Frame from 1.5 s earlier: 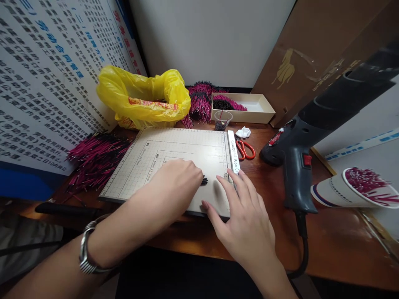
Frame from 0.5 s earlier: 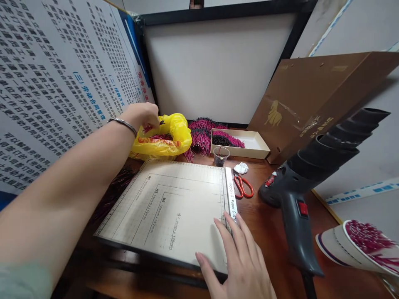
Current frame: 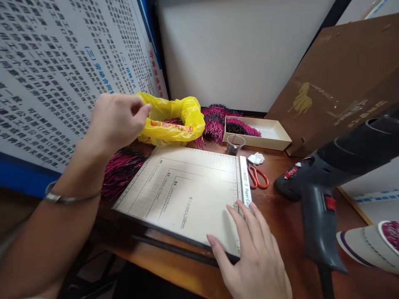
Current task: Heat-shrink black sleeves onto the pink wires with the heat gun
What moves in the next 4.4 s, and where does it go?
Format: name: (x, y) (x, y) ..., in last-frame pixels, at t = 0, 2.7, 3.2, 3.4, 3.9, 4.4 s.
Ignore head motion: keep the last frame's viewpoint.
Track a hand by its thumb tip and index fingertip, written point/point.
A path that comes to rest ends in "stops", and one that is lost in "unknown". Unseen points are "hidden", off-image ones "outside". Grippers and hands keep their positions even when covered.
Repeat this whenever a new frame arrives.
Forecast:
bunch of pink wires with black sleeves: hidden (129, 142) (213, 201) (210, 203) stops
left hand: (147, 103)/(141, 115) (134, 147)/(134, 142) (211, 204)/(216, 198) (206, 205)/(212, 202) (205, 197)/(211, 198) (215, 238)/(216, 211)
right hand: (214, 233)/(229, 207) (211, 231)/(228, 207) (215, 229)/(236, 203) (216, 228)/(231, 205) (216, 227)/(227, 206) (217, 227)/(227, 209)

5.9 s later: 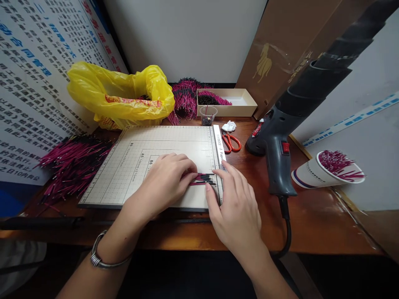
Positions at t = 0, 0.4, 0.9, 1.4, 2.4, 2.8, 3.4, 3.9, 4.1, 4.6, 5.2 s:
bunch of pink wires with black sleeves: (199, 179) (200, 180) (194, 178) (194, 178) (195, 179) (194, 179) (194, 179) (193, 179) (192, 178) (192, 179) (188, 180)
left hand: (194, 171)/(193, 178) (191, 173)/(191, 180) (192, 186)/(199, 193) (196, 189)/(199, 195) (196, 199)/(206, 198) (194, 195)/(205, 199) (192, 191)/(199, 201) (199, 198)/(197, 205) (199, 197)/(196, 203) (198, 195)/(199, 202) (178, 187)/(183, 185)
right hand: (211, 182)/(211, 171) (208, 182)/(206, 175) (205, 189)/(197, 188) (205, 191)/(198, 192) (213, 195)/(204, 197) (212, 193)/(203, 196) (210, 193)/(202, 197) (209, 195)/(202, 202) (210, 195)/(203, 201) (212, 193)/(203, 197) (208, 189)/(205, 185)

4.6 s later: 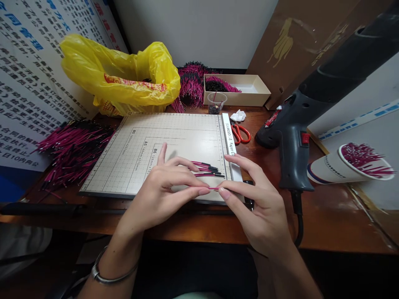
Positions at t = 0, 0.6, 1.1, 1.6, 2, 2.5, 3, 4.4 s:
left hand: (207, 187)/(208, 195) (185, 179)/(190, 176) (187, 168)/(189, 176) (192, 167)/(191, 176) (200, 173)/(205, 177) (208, 177)/(205, 187) (209, 180)/(209, 186) (206, 178)/(216, 182)
right hand: (223, 186)/(213, 190) (217, 181)/(214, 177) (223, 178)/(219, 176) (224, 178)/(222, 175) (219, 180)/(217, 181) (223, 182)/(220, 183) (224, 183)/(219, 184) (226, 181)/(221, 184)

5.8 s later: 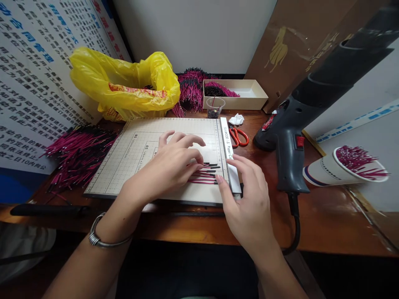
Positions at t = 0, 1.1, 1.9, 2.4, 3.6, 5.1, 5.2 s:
left hand: (200, 161)/(199, 169) (201, 182)/(196, 191) (184, 166)/(184, 172) (182, 161)/(180, 167) (202, 187)/(205, 192) (196, 183)/(195, 192) (194, 183)/(193, 190)
right hand: (220, 174)/(222, 163) (219, 182)/(215, 187) (216, 179)/(215, 183) (218, 176)/(225, 165) (220, 185)/(218, 193) (218, 185)/(216, 191) (217, 185)/(215, 190)

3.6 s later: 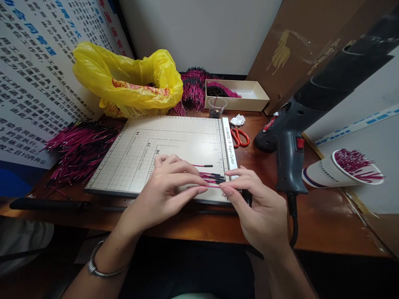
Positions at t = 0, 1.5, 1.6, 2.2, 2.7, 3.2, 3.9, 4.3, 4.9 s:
left hand: (204, 185)/(206, 190) (198, 182)/(197, 190) (196, 181)/(194, 188) (195, 181)/(193, 187) (190, 175)/(190, 174) (186, 169)/(186, 175) (200, 184)/(204, 186) (198, 191)/(203, 198) (198, 190)/(196, 194)
right hand: (222, 183)/(220, 191) (219, 184)/(217, 190) (218, 184)/(216, 188) (218, 188)/(215, 184) (216, 180)/(215, 183) (217, 179)/(216, 171) (221, 181)/(218, 184) (218, 186)/(215, 190) (218, 189)/(215, 196)

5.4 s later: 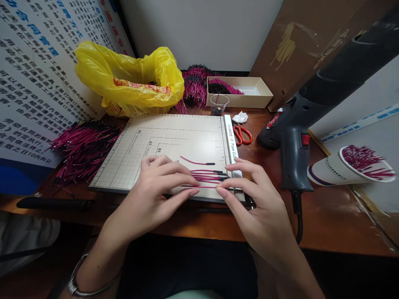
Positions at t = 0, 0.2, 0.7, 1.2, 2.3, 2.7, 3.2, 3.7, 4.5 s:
bunch of pink wires with black sleeves: (203, 176) (205, 176) (205, 173) (207, 174) (212, 174) (211, 173) (209, 174) (209, 174) (211, 172)
left hand: (197, 184)/(198, 189) (195, 170)/(198, 177) (199, 160)/(199, 165) (209, 169)/(206, 177) (218, 177)/(223, 182) (214, 180)/(217, 181) (200, 175)/(203, 180) (204, 179)/(207, 186) (207, 162)/(210, 162)
right hand: (222, 185)/(219, 188) (222, 181)/(222, 166) (227, 176)/(222, 167) (221, 176)/(220, 168) (234, 176)/(233, 182) (234, 178)/(231, 184) (233, 178)/(229, 183) (226, 180)/(221, 183) (226, 177)/(227, 166)

